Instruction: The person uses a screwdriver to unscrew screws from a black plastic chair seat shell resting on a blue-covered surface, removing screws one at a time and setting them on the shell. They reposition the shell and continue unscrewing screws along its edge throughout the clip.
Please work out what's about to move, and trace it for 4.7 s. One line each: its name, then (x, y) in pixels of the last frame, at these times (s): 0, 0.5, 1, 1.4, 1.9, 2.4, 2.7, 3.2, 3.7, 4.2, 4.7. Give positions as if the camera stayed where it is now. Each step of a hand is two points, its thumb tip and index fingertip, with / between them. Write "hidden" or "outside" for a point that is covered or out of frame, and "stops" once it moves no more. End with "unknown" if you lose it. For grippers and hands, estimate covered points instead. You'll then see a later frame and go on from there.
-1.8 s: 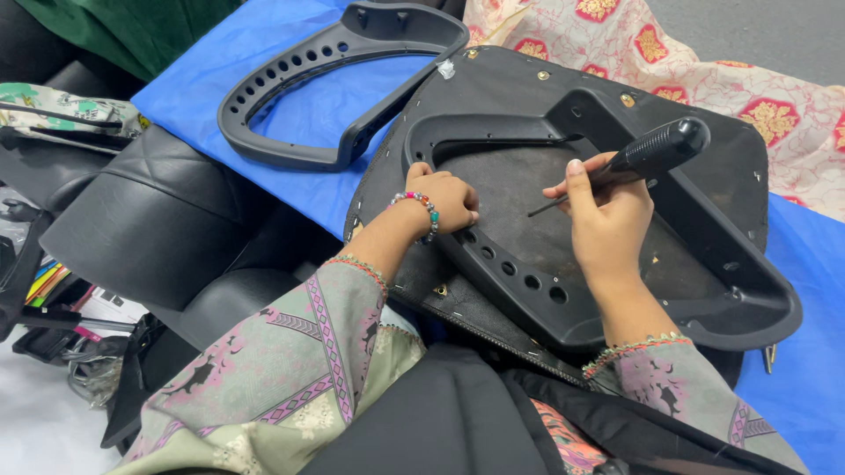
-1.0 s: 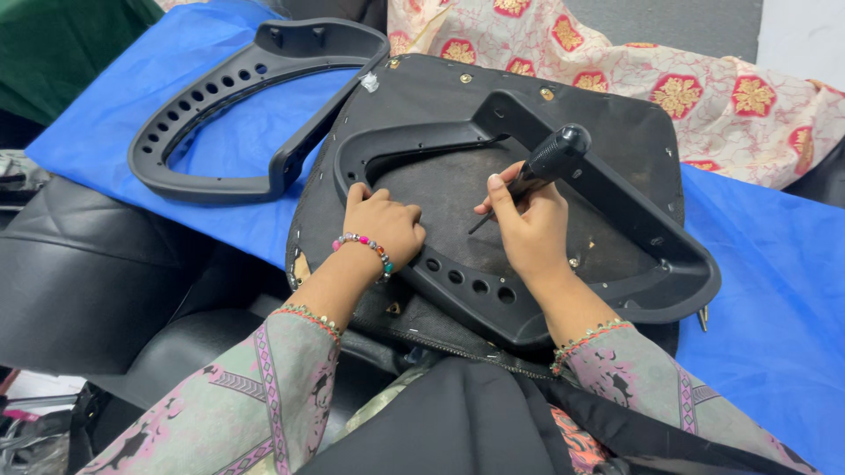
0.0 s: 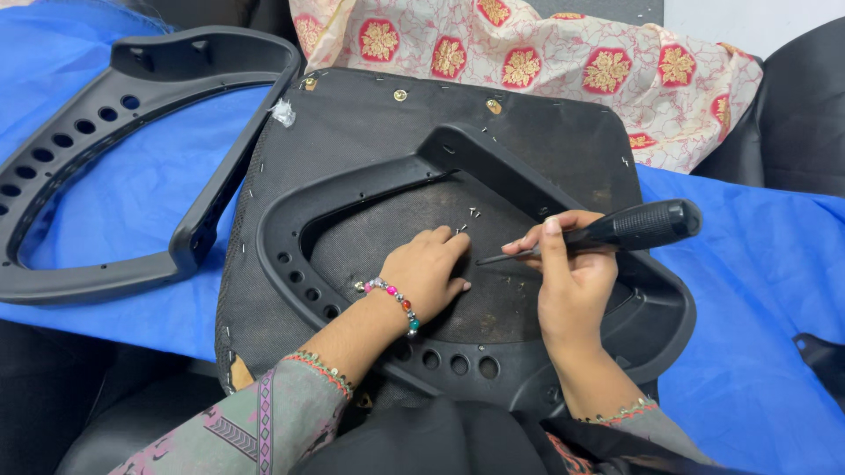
black-handled screwdriver: (601, 234) (589, 248) (576, 254) (583, 233) (588, 234) (552, 290) (427, 300) (453, 289) (457, 295) (423, 323) (423, 323)
small metal screw: (462, 228) hidden hidden hidden hidden hidden hidden hidden hidden hidden (378, 263)
left hand: (466, 288)/(461, 252) (456, 265)/(463, 229) (460, 261)/(471, 241) (454, 251)/(464, 249) (464, 248)/(473, 237) (432, 228)/(437, 217) (387, 243)/(386, 223) (371, 266)/(368, 262) (376, 280)/(384, 274) (377, 278)/(376, 245) (370, 270)/(359, 239)
right hand: (552, 223)/(554, 221) (525, 223)/(528, 222) (506, 210)/(509, 209) (538, 206)/(543, 206) (551, 208)/(555, 210) (509, 229)/(518, 222) (465, 255)/(464, 244) (479, 281)/(481, 260) (488, 293)/(490, 265) (395, 271)/(403, 254) (383, 256)/(383, 267)

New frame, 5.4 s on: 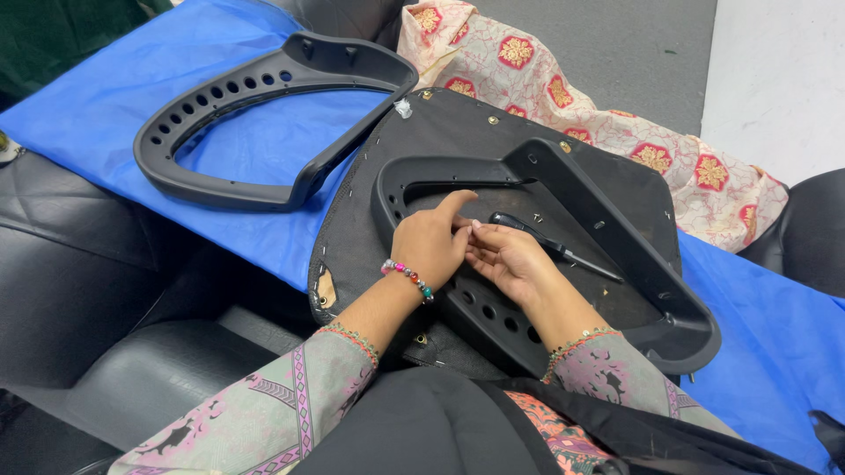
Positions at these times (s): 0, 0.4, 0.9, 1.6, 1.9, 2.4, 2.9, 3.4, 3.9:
black plastic armrest frame with holes: (450, 289) (442, 283) (433, 281) (436, 290) (434, 286) (436, 289) (439, 283) stops
small metal screw: (471, 224) (450, 234) (428, 243) hidden hidden hidden hidden hidden hidden
left hand: (468, 228)/(472, 198) (399, 192)/(396, 178) (386, 200)/(385, 207) (397, 208)/(387, 210) (395, 199)/(390, 208) (396, 192)/(390, 207) (397, 195)/(391, 206) (395, 195)/(389, 206) (400, 202)/(392, 205)
right hand: (479, 225)/(470, 228) (458, 231)/(450, 237) (437, 239)/(428, 245) (418, 241)/(420, 239) (414, 232)/(416, 232) (414, 233)/(409, 220) (437, 255)/(440, 256) (463, 288)/(463, 288) (446, 278)/(447, 274)

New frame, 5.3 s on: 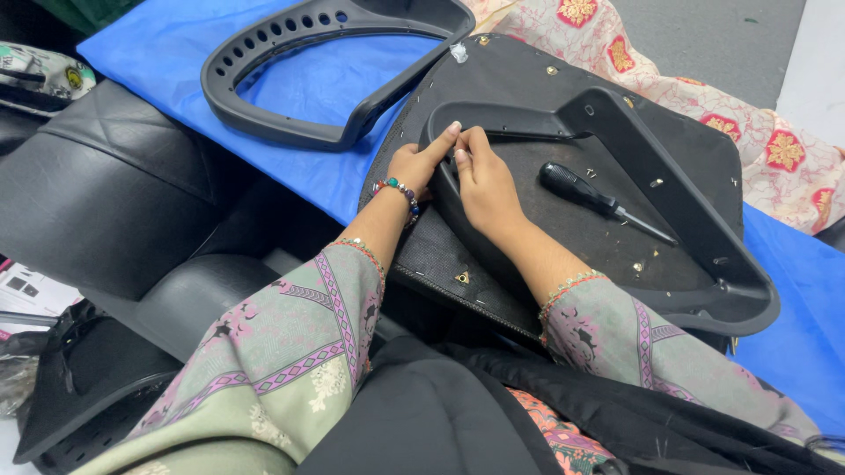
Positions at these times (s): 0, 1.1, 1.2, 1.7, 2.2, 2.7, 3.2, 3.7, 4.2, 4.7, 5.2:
black plastic armrest frame with holes: (478, 248) (479, 233) (479, 232) (477, 225) (478, 233) (478, 231) (474, 235) stops
small metal screw: hidden (471, 156) (472, 153) (460, 122) (459, 124) (458, 124) (456, 126) (454, 128) (452, 130) hidden hidden
left hand: (456, 127)/(443, 158) (430, 111)/(444, 138) (432, 111)/(444, 136) (444, 116)/(450, 138) (452, 116)/(452, 127) (449, 119)/(448, 130) (446, 128)/(443, 136) (445, 124)/(435, 134) (446, 123)/(432, 134) (444, 124)/(429, 134) (445, 130)/(432, 137)
right hand: (459, 148)/(462, 148) (478, 150)/(477, 152) (477, 149)/(477, 149) (466, 123)/(466, 122) (464, 132)/(464, 129) (462, 128)/(461, 131) (466, 128)/(469, 129) (460, 130)/(461, 132) (456, 134)/(461, 136) (453, 137)/(457, 141) (454, 147)/(452, 154)

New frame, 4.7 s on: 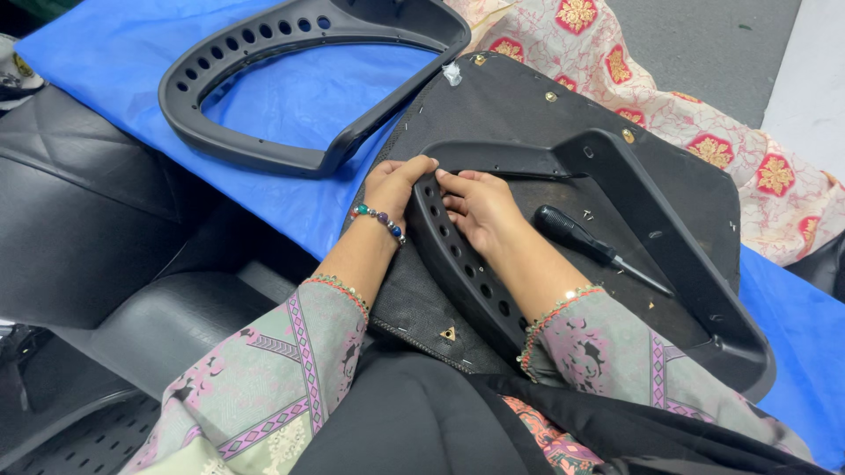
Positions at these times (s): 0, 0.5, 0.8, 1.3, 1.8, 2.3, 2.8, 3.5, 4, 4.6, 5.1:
black-handled screwdriver: (598, 249) (598, 249) (598, 249) (598, 249) (598, 249) (598, 249) (597, 251) (599, 261) (675, 215) (603, 131) (593, 165)
black plastic armrest frame with holes: (462, 276) (462, 278) (461, 279) (462, 277) (475, 285) (479, 285) (498, 297) (499, 297) (497, 300) (475, 272) (471, 274)
left hand: (431, 160)/(416, 167) (432, 165)/(420, 169) (439, 172)/(414, 168) (440, 173)/(422, 172) (436, 169)/(431, 174) (439, 169)/(435, 172) (440, 173)/(433, 175) (443, 174)/(439, 176) (441, 175)/(439, 179) (447, 167)/(445, 174) (451, 164)/(438, 166)
right hand: (441, 172)/(445, 176) (442, 180)/(441, 186) (442, 183)/(443, 184) (460, 185)/(447, 189) (559, 309)/(558, 268) (558, 299)/(561, 286) (570, 283)/(583, 239) (607, 276)/(615, 268) (631, 236)/(623, 230) (504, 150)/(541, 137) (508, 155)/(532, 153)

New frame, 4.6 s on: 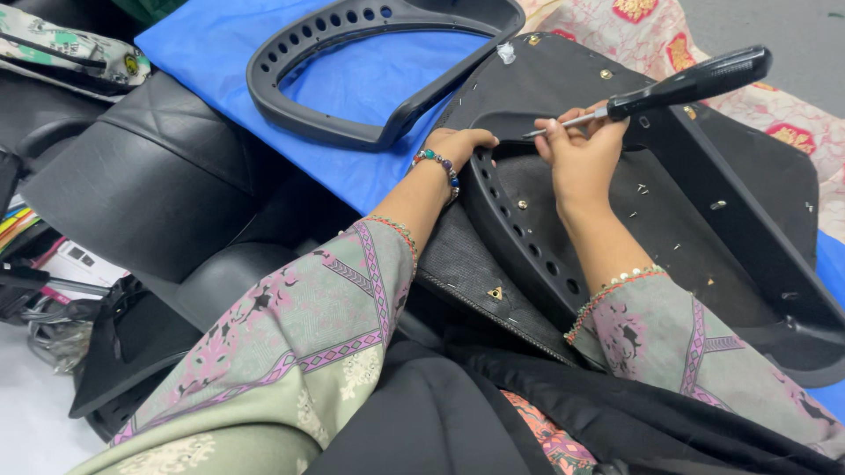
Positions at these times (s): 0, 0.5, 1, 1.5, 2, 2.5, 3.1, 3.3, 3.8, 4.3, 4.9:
black-handled screwdriver: (654, 96) (641, 134) (624, 125) (611, 109) (617, 128) (604, 148) (627, 119) (632, 129) (635, 113) (627, 108) (609, 74)
left hand: (493, 141)/(490, 149) (497, 139)/(484, 142) (498, 139)/(476, 137) (495, 140)/(477, 142) (493, 141)/(471, 140) (495, 139)/(473, 139) (491, 141)/(469, 141) (495, 143)/(471, 141) (497, 124)/(476, 134) (497, 127)/(477, 133) (495, 134)/(489, 142)
right hand: (550, 122)/(588, 107) (554, 127)/(578, 126) (532, 136)/(568, 125) (529, 135)/(562, 122) (530, 136)/(559, 122) (524, 135)/(539, 122) (535, 131)/(549, 122) (542, 129)/(556, 125) (542, 122)/(555, 121) (538, 122)/(549, 120) (518, 117)/(534, 118)

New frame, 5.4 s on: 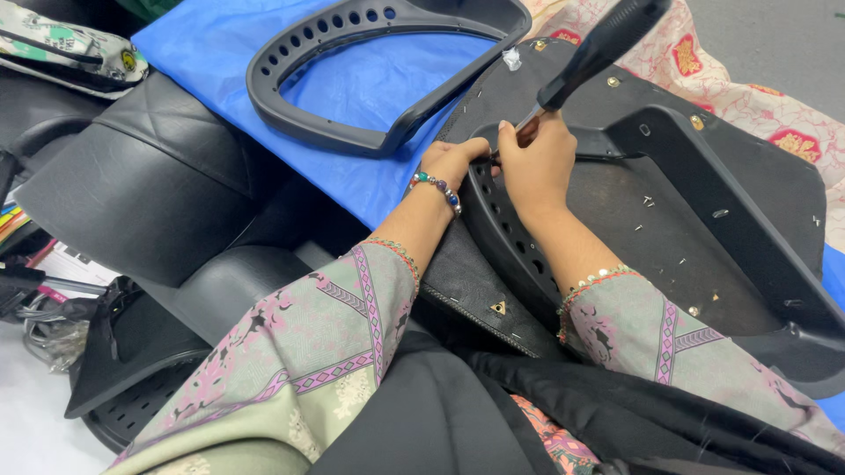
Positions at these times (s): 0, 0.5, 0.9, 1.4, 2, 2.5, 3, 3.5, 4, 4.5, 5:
black-handled screwdriver: (581, 69) (582, 76) (572, 67) (589, 103) (575, 103) (578, 119) (582, 111) (572, 117) (562, 109) (553, 110) (561, 108)
black plastic armrest frame with holes: (516, 260) (518, 259) (522, 255) (527, 276) (523, 276) (522, 274) (525, 274) stops
left hand: (487, 147)/(487, 161) (485, 147)/(485, 159) (483, 146)/(487, 156) (485, 157)/(485, 168) (480, 158)/(465, 162) (480, 159)/(463, 162) (480, 155)/(462, 159) (481, 157)/(471, 163) (481, 157)/(466, 162) (482, 159)/(479, 170) (482, 156)/(474, 160)
right hand: (505, 123)/(520, 126) (516, 96)/(547, 85) (542, 76)/(532, 79) (535, 116)/(555, 109) (527, 97)/(566, 72) (592, 101)/(622, 70) (577, 87)/(639, 48) (574, 96)/(630, 83) (560, 68)/(591, 56) (565, 107)/(582, 74) (549, 100)/(604, 21)

